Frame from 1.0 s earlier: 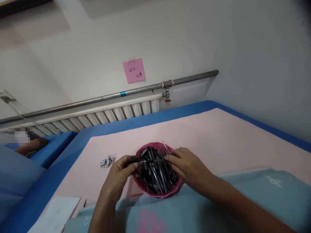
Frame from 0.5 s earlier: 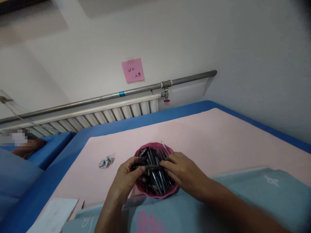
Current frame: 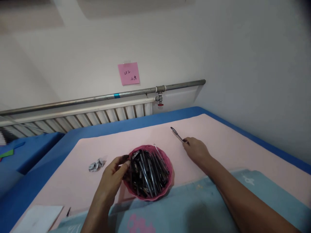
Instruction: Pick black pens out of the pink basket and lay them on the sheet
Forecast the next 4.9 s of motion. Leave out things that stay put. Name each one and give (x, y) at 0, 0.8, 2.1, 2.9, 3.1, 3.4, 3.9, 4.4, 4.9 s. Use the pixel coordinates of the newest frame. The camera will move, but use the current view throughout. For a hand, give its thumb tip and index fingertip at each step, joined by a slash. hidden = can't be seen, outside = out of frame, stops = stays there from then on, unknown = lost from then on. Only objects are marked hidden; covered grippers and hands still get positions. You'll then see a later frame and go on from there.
black pen with clear barrel: hidden hidden hidden (143, 164) (143, 165) (143, 166) (142, 167) (137, 165) (128, 161)
left hand: (131, 160)/(130, 156) (128, 161)/(128, 164) (134, 172)/(135, 176) (124, 156)/(122, 158) (125, 156)/(123, 158) (127, 157)/(124, 159) (125, 158)/(123, 159) (140, 163)/(141, 160) (131, 155)/(132, 156)
right hand: (185, 142)/(183, 143) (162, 160)/(162, 161) (161, 162)/(160, 163) (155, 170)/(155, 173) (155, 171)/(154, 173) (155, 172)/(154, 175) (155, 173)/(154, 176) (152, 174)/(150, 176) (164, 155)/(161, 156)

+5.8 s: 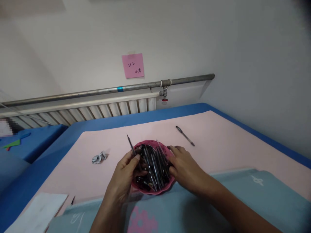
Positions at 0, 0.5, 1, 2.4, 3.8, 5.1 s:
black pen with clear barrel: (135, 153) (135, 153) (139, 154) (143, 157) (162, 147) (160, 149)
left hand: (142, 154)/(143, 152) (143, 155)/(144, 152) (146, 155)/(147, 150) (150, 157)/(151, 154) (124, 152)/(125, 150) (135, 166)/(135, 157)
right hand: (173, 165)/(165, 162) (171, 155)/(167, 156) (162, 172)/(155, 163) (161, 170)/(155, 164) (166, 156)/(161, 154) (165, 158)/(159, 156)

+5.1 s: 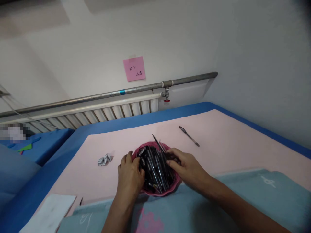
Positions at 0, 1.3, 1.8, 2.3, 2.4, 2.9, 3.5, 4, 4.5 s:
black pen with clear barrel: (164, 150) (156, 160) (157, 160) (157, 160) (157, 160) (155, 161) (152, 163) stops
left hand: (139, 168)/(139, 159) (128, 149)/(130, 152) (139, 166)/(144, 163) (145, 176)/(151, 174) (144, 174)/(149, 173) (130, 153)/(128, 151) (134, 154)/(132, 153) (136, 155)/(134, 154) (139, 153)/(137, 152)
right hand: (169, 159)/(163, 157) (167, 166)/(159, 164) (167, 166)/(159, 164) (167, 166)/(159, 164) (167, 166)/(160, 164) (167, 167)/(160, 166) (167, 168)/(160, 167) (166, 170)/(160, 169) (164, 172)/(157, 172)

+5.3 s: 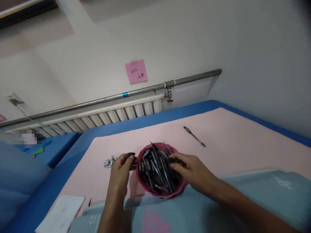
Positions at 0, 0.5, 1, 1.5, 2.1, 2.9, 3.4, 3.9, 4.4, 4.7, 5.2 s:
black pen with clear barrel: (164, 155) (164, 155) (164, 155) (164, 156) (163, 157) (156, 166) stops
left hand: (136, 154)/(136, 155) (140, 166)/(144, 164) (148, 175)/(151, 170) (150, 172)/(151, 168) (145, 161)/(145, 160) (141, 154)/(138, 153) (144, 153)/(142, 152) (146, 154)/(144, 153) (143, 152)/(141, 155) (145, 153)/(145, 155) (142, 153)/(144, 153)
right hand: (172, 163)/(166, 163) (173, 162)/(168, 162) (173, 163)/(167, 163) (172, 164)/(166, 163) (172, 166)/(165, 164) (168, 175)/(161, 174) (165, 179)/(161, 179) unknown

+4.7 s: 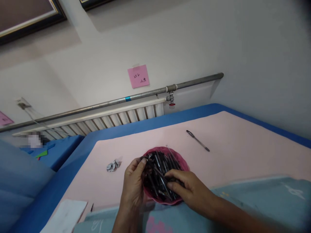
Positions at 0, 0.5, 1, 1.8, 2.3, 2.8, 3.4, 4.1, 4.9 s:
black pen with clear barrel: (159, 173) (159, 173) (159, 175) (161, 177) (160, 181) (166, 164) (166, 164) (168, 164) (165, 168)
left hand: (148, 157)/(148, 159) (145, 157)/(148, 157) (147, 158)/(148, 161) (149, 161)/(148, 162) (146, 161)/(147, 158) (141, 170)/(141, 167) (138, 169)/(139, 168) (140, 164)/(141, 160) (144, 166)/(149, 161)
right hand: (169, 183)/(163, 182) (169, 183)/(163, 184) (169, 183)/(164, 183) (169, 185)/(164, 186) (172, 190)/(167, 188) (173, 174)/(170, 170) (173, 173)/(169, 171) (177, 169)/(170, 167) (177, 172)/(170, 171)

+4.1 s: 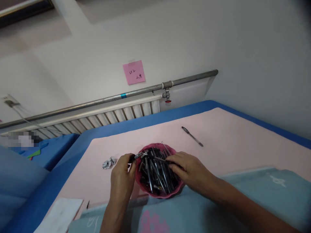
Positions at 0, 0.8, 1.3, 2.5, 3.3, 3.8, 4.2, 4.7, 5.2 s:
black pen with clear barrel: (163, 160) (160, 163) (183, 134) (193, 136) stops
black pen with clear barrel: hidden hidden hidden hidden hidden hidden (169, 156) (168, 154) (159, 164)
left hand: (135, 160)/(137, 157) (139, 163)/(145, 158) (142, 162)/(141, 153) (146, 164)/(148, 162) (167, 171)/(164, 166) (166, 165)/(162, 163) (161, 162)/(161, 162) (147, 156)/(145, 156) (140, 154)/(137, 155)
right hand: (172, 164)/(165, 162) (172, 167)/(165, 166) (191, 142)/(187, 141) (174, 161)/(168, 159) (174, 161)/(166, 152) (175, 162)/(166, 153) (175, 159)/(168, 154) (174, 161)/(165, 156) (171, 169)/(162, 166)

